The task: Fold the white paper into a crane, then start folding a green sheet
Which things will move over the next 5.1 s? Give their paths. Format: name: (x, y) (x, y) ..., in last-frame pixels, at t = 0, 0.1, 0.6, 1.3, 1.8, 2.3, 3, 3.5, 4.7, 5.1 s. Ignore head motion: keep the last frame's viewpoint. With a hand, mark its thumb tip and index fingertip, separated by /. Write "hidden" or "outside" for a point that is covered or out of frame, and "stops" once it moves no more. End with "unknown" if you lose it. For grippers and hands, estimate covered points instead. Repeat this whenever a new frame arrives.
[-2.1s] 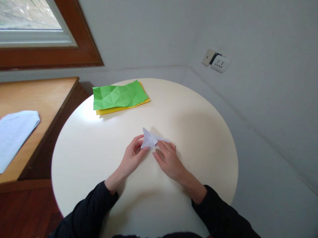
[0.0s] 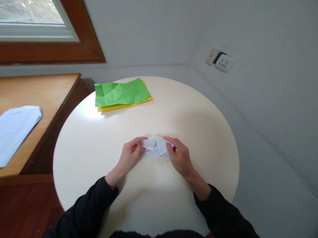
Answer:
folded white paper: (157, 147) (157, 147) (157, 147) (160, 148) (158, 147) (157, 146) (156, 149) (157, 150) (159, 158) (159, 156)
left hand: (143, 142)/(148, 141) (143, 142)/(147, 141) (152, 146)/(153, 137) (155, 153)/(157, 149) (151, 150)/(155, 141) (151, 147)/(155, 137) (149, 145)/(155, 139) (148, 146)/(156, 143) (154, 147)/(156, 149) (151, 147)/(153, 151)
right hand: (168, 144)/(162, 138) (169, 143)/(164, 138) (165, 147)/(162, 139) (165, 148)/(165, 143) (165, 147)/(162, 137) (165, 146)/(158, 134) (164, 144)/(156, 137) (166, 145)/(158, 142) (162, 146)/(159, 149) (165, 144)/(160, 148)

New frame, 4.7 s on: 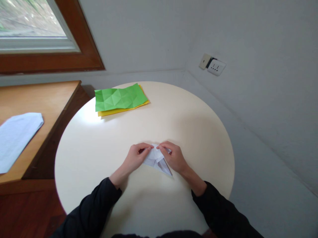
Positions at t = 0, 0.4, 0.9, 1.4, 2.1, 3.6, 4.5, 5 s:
folded white paper: (157, 158) (157, 157) (158, 158) (155, 155) (154, 156) (155, 144) stops
left hand: (152, 148)/(154, 150) (149, 148)/(151, 152) (149, 166)/(155, 149) (148, 154)/(151, 148) (147, 152)/(150, 149) (149, 148)/(152, 142) (151, 148)/(152, 142) (146, 148)/(151, 146)
right hand: (160, 146)/(157, 150) (162, 145)/(159, 149) (163, 145)/(160, 148) (161, 154)/(157, 145) (161, 155)/(157, 150) (162, 148)/(156, 138) (161, 147)/(155, 139) (167, 150)/(161, 137)

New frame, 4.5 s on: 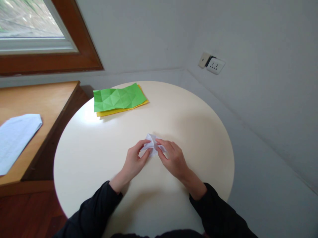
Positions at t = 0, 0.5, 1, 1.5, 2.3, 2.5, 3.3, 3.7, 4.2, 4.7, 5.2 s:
folded white paper: (153, 144) (154, 145) (154, 146) (154, 147) (152, 149) (152, 148) (154, 145) (154, 144) (152, 147) (153, 151) (152, 152)
left hand: (150, 149)/(151, 142) (145, 149)/(150, 146) (145, 149)/(148, 144) (140, 148)/(146, 142) (140, 147)/(144, 145) (140, 146)/(143, 144) (144, 149)/(149, 139) (147, 147)/(151, 139) (141, 146)/(147, 141) (143, 151)/(148, 147) (145, 150)/(151, 144)
right hand: (160, 147)/(154, 139) (166, 150)/(159, 138) (164, 147)/(159, 139) (167, 145)/(161, 138) (159, 151)/(155, 144) (157, 155)/(154, 143) (157, 155)/(151, 144) (157, 153)/(154, 140) (162, 147)/(157, 138) (161, 146)/(157, 144) (157, 146)/(154, 145)

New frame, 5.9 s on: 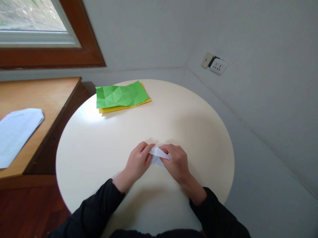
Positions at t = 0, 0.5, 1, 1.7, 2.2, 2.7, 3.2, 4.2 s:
folded white paper: (158, 155) (158, 156) (158, 158) (161, 156) (166, 158) (166, 155) (169, 156) (159, 156)
left hand: (149, 151)/(155, 147) (150, 156)/(157, 151) (151, 161)/(157, 153) (161, 174)/(162, 162) (163, 178)/(167, 167) (158, 171)/(160, 159) (158, 170)/(160, 158) (143, 163)/(148, 158)
right hand: (163, 150)/(161, 152) (162, 155)/(161, 157) (163, 153)/(163, 156) (163, 150)/(167, 157) (175, 153)/(173, 156) (173, 150)/(169, 148) (179, 160)/(178, 147) (169, 163)/(160, 158)

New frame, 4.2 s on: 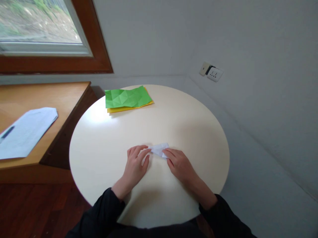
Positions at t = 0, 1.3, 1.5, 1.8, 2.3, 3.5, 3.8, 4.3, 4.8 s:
folded white paper: (161, 150) (163, 151) (162, 151) (163, 150) (165, 148) (160, 148) (161, 148) (160, 144) (159, 142)
left hand: (146, 155)/(151, 151) (150, 150)/(153, 152) (151, 149)/(152, 152) (150, 150)/(150, 151) (152, 149)/(154, 150) (154, 148)/(154, 151) (153, 147)/(155, 149) (152, 147)/(154, 146) (150, 146)/(153, 144)
right hand: (169, 157)/(161, 152) (167, 147)/(167, 153) (168, 147)/(168, 152) (168, 148)/(167, 151) (177, 153)/(169, 146) (170, 150)/(166, 150) (171, 149)/(168, 149) (175, 151)/(172, 149) (174, 149)/(171, 148)

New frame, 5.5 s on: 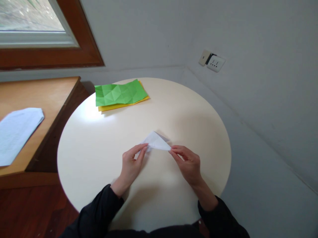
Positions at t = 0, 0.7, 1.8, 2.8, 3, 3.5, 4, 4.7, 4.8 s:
folded white paper: (155, 142) (154, 142) (152, 142) (149, 140) (147, 140) (148, 141) (147, 141) (150, 142) (149, 143)
left hand: (146, 148)/(148, 146) (147, 149)/(149, 147) (146, 149)/(144, 153) (149, 149)/(139, 141) (148, 149)/(139, 142) (150, 149)/(142, 144) (144, 147)/(146, 145) (149, 149)/(150, 143) (148, 147)/(148, 142)
right hand: (171, 152)/(170, 152) (162, 151)/(162, 152) (160, 148)/(159, 150) (156, 154)/(142, 148) (155, 157)/(140, 150) (153, 156)/(141, 147) (155, 154)/(143, 142) (153, 152)/(146, 141) (156, 153)/(146, 143)

